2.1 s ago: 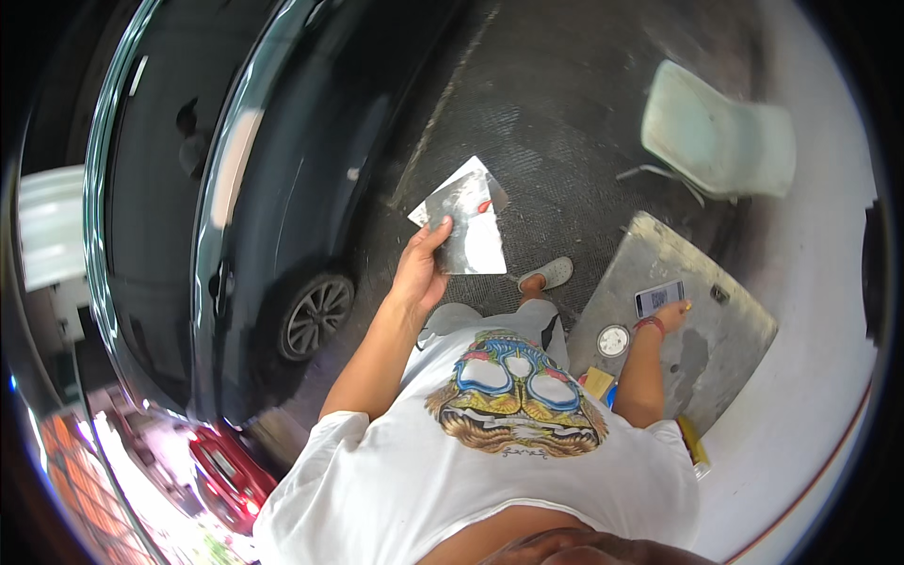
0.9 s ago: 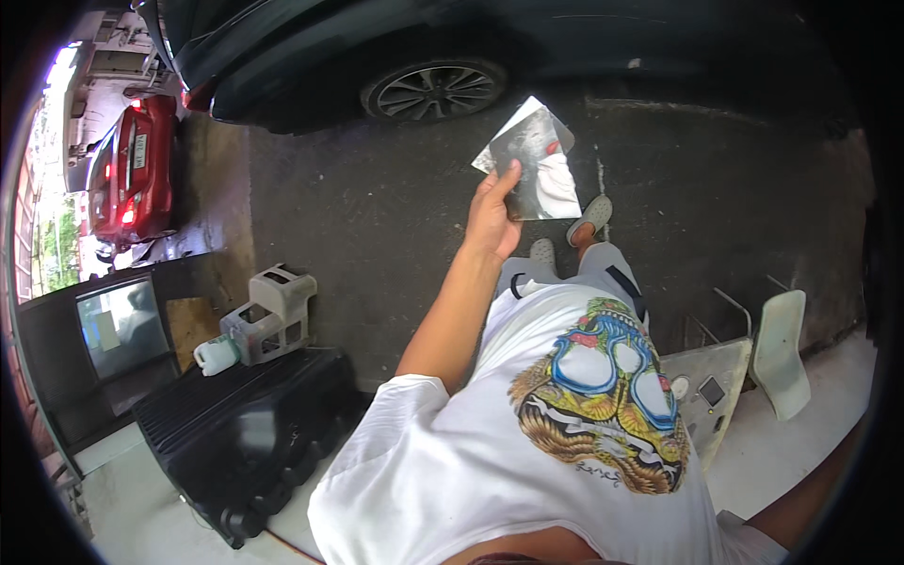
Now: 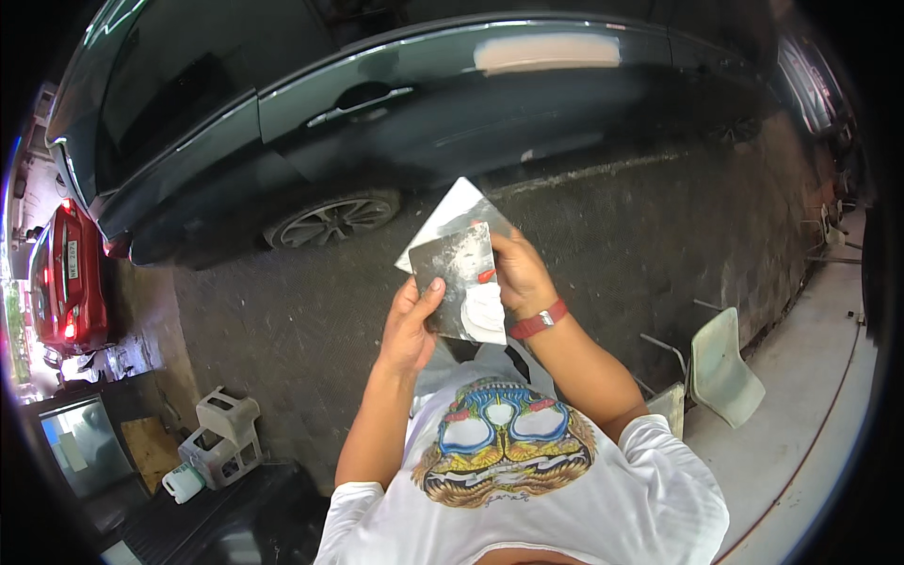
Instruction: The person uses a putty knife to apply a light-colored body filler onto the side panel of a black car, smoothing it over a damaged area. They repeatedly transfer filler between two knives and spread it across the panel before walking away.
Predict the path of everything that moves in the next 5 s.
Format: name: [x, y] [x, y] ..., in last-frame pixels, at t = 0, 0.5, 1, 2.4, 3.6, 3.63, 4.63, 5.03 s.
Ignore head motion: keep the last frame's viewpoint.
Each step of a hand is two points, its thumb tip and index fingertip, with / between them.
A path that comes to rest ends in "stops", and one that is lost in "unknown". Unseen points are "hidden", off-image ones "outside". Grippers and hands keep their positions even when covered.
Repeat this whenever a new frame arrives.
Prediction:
metal putty knife with filler: [459, 284] [388, 230] [453, 223] [484, 192] [473, 225] [471, 220] [474, 232] [522, 257]
metal putty knife: [456, 220] [450, 246] [547, 216] [577, 252] [548, 204] [543, 228] [559, 237] [598, 210]
left hand: [436, 281]/[448, 263] [372, 240]/[371, 216] [431, 215]/[432, 192] [470, 196]/[460, 181] [450, 229]/[435, 212] [450, 229]/[436, 211] [456, 237]/[450, 217] [488, 248]/[487, 221]
right hand: [479, 226]/[467, 212] [452, 294]/[411, 276] [553, 246]/[525, 213] [588, 237]/[571, 210] [575, 230]/[533, 225] [578, 233]/[535, 229] [572, 252]/[548, 217] [600, 217]/[578, 181]

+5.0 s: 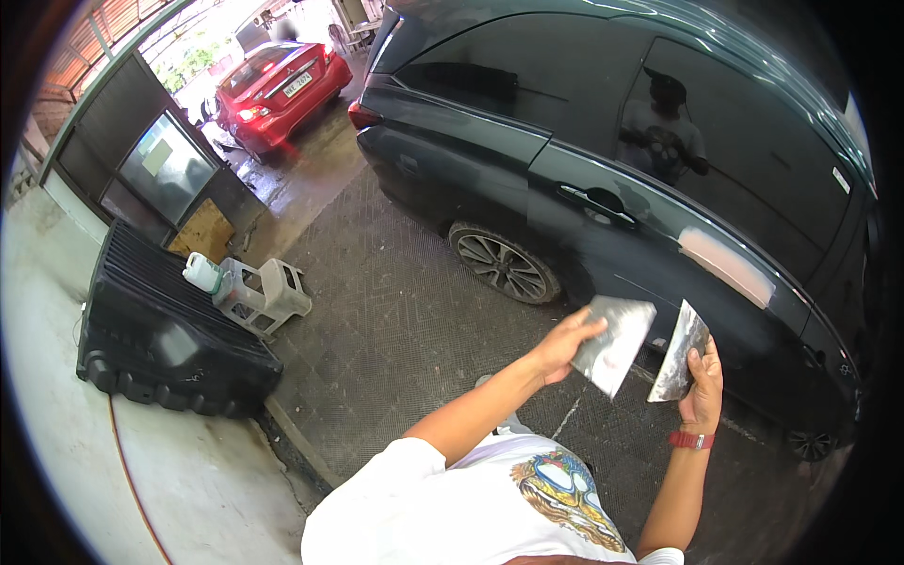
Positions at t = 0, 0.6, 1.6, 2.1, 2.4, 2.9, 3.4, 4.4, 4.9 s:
metal putty knife with filler: [614, 342] [589, 313] [590, 304] [621, 326] [601, 303] [617, 356] [605, 314] [624, 341] [527, 310]
metal putty knife: [681, 353] [632, 361] [647, 353] [654, 349] [625, 380] [674, 349] [617, 369] [638, 380] [552, 357]
left hand: [602, 314]/[613, 304] [582, 301]/[580, 286] [582, 297]/[580, 288] [607, 308]/[611, 296] [592, 293]/[591, 278] [614, 332]/[618, 321] [595, 315]/[598, 304] [615, 336]/[621, 326] [511, 295]/[517, 287]
right hand: [678, 355]/[682, 328] [633, 385]/[613, 363] [643, 387]/[623, 364] [656, 363]/[659, 326] [634, 377]/[635, 350] [667, 375]/[671, 349] [611, 400]/[613, 373] [623, 415]/[630, 385] [559, 367]/[573, 340]

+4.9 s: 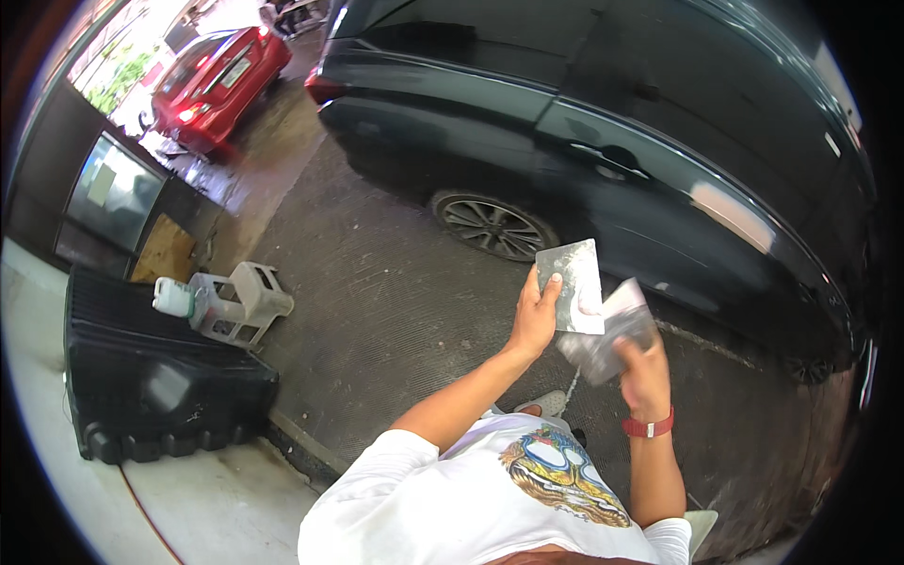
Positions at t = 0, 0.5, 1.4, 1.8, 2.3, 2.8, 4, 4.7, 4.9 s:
metal putty knife with filler: [571, 287] [463, 287] [435, 270] [426, 267] [451, 290] [429, 268] [434, 266] [435, 274] [444, 293]
metal putty knife: [609, 333] [535, 306] [468, 281] [457, 303] [496, 269] [505, 294] [465, 288] [465, 286] [486, 277]
left hand: [553, 274]/[553, 262] [445, 276]/[464, 263] [414, 262]/[423, 250] [406, 261]/[411, 248] [427, 267]/[440, 252] [411, 262]/[425, 246] [414, 262]/[421, 249] [413, 265]/[425, 250] [420, 273]/[434, 257]
right hand: [620, 343]/[624, 312] [539, 318]/[542, 289] [491, 310]/[451, 281] [471, 332]/[435, 311] [506, 302]/[483, 258] [505, 295]/[513, 269] [490, 314]/[454, 290] [480, 329]/[449, 300] [495, 309]/[475, 264]

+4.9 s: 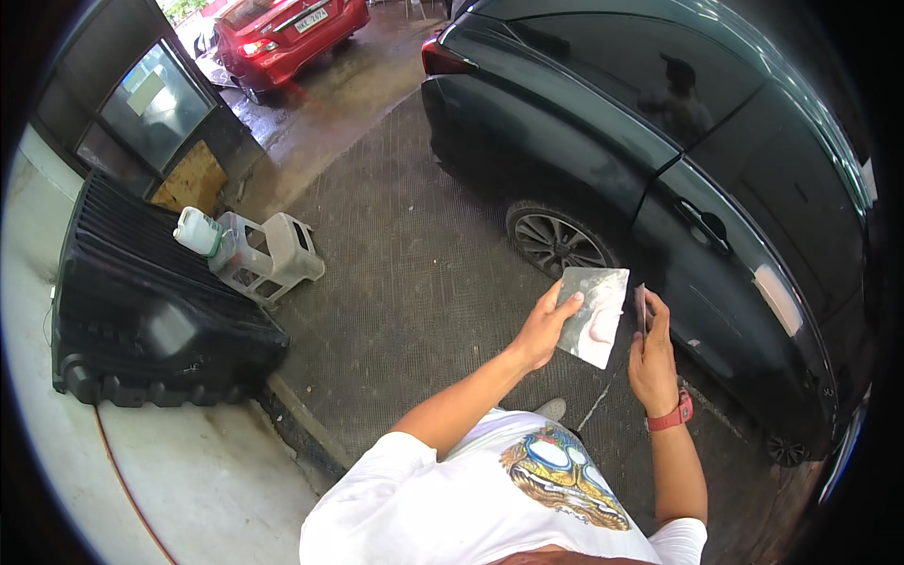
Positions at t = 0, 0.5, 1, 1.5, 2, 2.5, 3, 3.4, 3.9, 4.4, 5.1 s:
metal putty knife with filler: [592, 315] [583, 285] [600, 312] [584, 294] [580, 293] [558, 281] [587, 310] [559, 272] [591, 323] [575, 292] [577, 300]
metal putty knife: [641, 311] [645, 331] [650, 313] [631, 302] [612, 341] [621, 334] [625, 320] [617, 342] [643, 303] [601, 342] [611, 333]
left hand: [578, 291]/[585, 277] [572, 278]/[579, 264] [588, 296]/[584, 279] [569, 281]/[574, 268] [569, 283]/[572, 271] [547, 275]/[546, 265] [567, 290]/[573, 280] [543, 269]/[547, 255] [582, 301]/[582, 282] [559, 280]/[563, 269] [564, 289]/[564, 277]
right hand: [637, 341]/[638, 298] [652, 334]/[657, 310] [638, 340]/[620, 310] [623, 345]/[614, 310] [620, 365]/[616, 323] [623, 368]/[595, 340] [626, 345]/[626, 301] [627, 352]/[630, 325] [648, 331]/[642, 303] [613, 364]/[595, 333] [616, 363]/[592, 338]

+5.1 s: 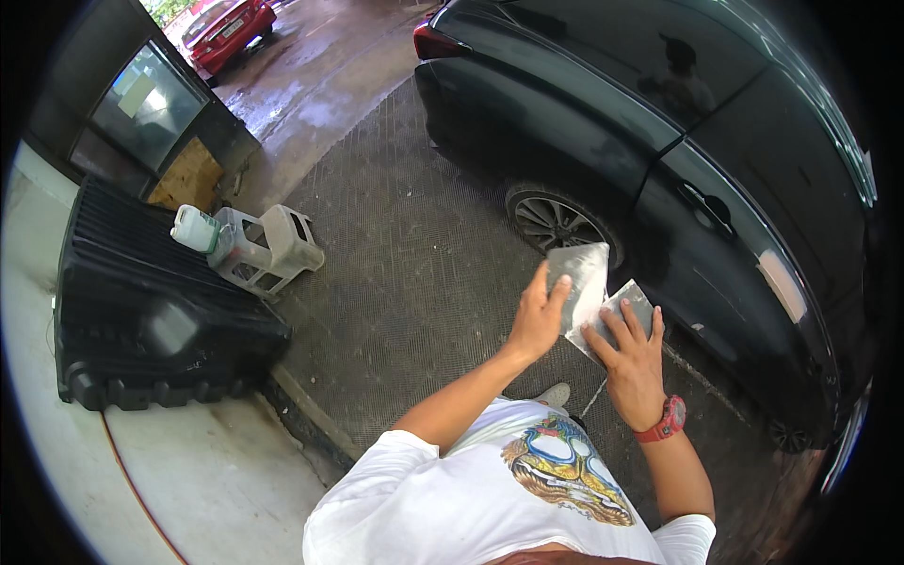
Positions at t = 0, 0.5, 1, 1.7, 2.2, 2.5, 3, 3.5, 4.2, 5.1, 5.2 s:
metal putty knife with filler: [578, 285] [589, 309] [567, 267] [572, 287] [572, 295] [575, 289] [568, 270] [565, 268] [588, 294] [563, 278] [575, 288]
metal putty knife: [613, 319] [639, 304] [627, 329] [606, 330] [639, 301] [647, 296] [598, 325] [627, 316] [647, 301] [637, 293] [640, 291]
left hand: [564, 274]/[563, 261] [578, 279]/[586, 266] [553, 261]/[557, 246] [560, 278]/[554, 263] [561, 275]/[563, 261] [562, 268]/[562, 252] [552, 260]/[558, 247] [549, 256]/[551, 243] [573, 273]/[579, 255] [557, 267]/[557, 253] [560, 270]/[559, 255]
right hand: [619, 351]/[594, 325] [642, 328]/[637, 288] [640, 331]/[642, 305] [610, 359]/[585, 334] [641, 331]/[626, 298] [644, 330]/[622, 297] [618, 354]/[598, 322] [626, 334]/[629, 296] [650, 323]/[649, 294] [637, 326]/[613, 296] [641, 321]/[619, 289]

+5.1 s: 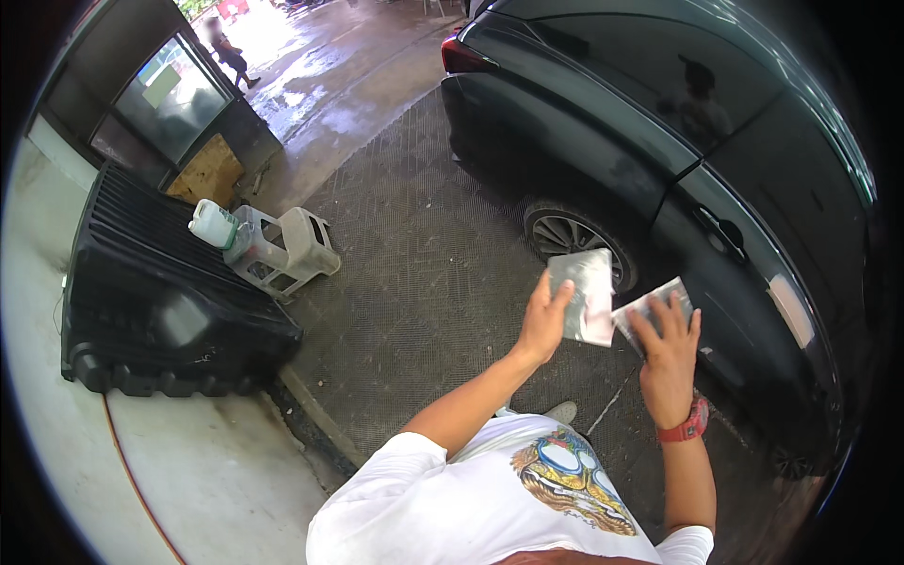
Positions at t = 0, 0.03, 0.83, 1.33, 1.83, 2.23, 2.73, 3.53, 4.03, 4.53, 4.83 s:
metal putty knife with filler: [582, 297] [593, 307] [601, 315] [604, 365] [669, 348] [719, 388] [731, 418] [753, 378] [741, 345] [746, 279] [757, 282]
metal putty knife: [653, 314] [656, 312] [635, 343] [666, 379] [685, 401] [727, 411] [761, 434] [762, 415] [769, 363] [759, 317] [768, 300]
left hand: [577, 285]/[578, 271] [580, 288]/[579, 274] [590, 300]/[594, 289] [609, 344]/[618, 338] [668, 342]/[667, 321] [724, 375]/[726, 365] [740, 407]/[740, 387] [757, 365]/[755, 355] [751, 326]/[749, 326] [750, 268]/[744, 260] [757, 272]/[756, 273]
right hand: [651, 346]/[630, 315] [655, 341]/[636, 310] [631, 358]/[636, 315] [682, 374]/[681, 353] [659, 418]/[664, 390] [708, 435]/[723, 413] [742, 452]/[752, 429] [754, 424]/[769, 400] [778, 363]/[777, 350] [750, 324]/[750, 303] [761, 325]/[770, 296]

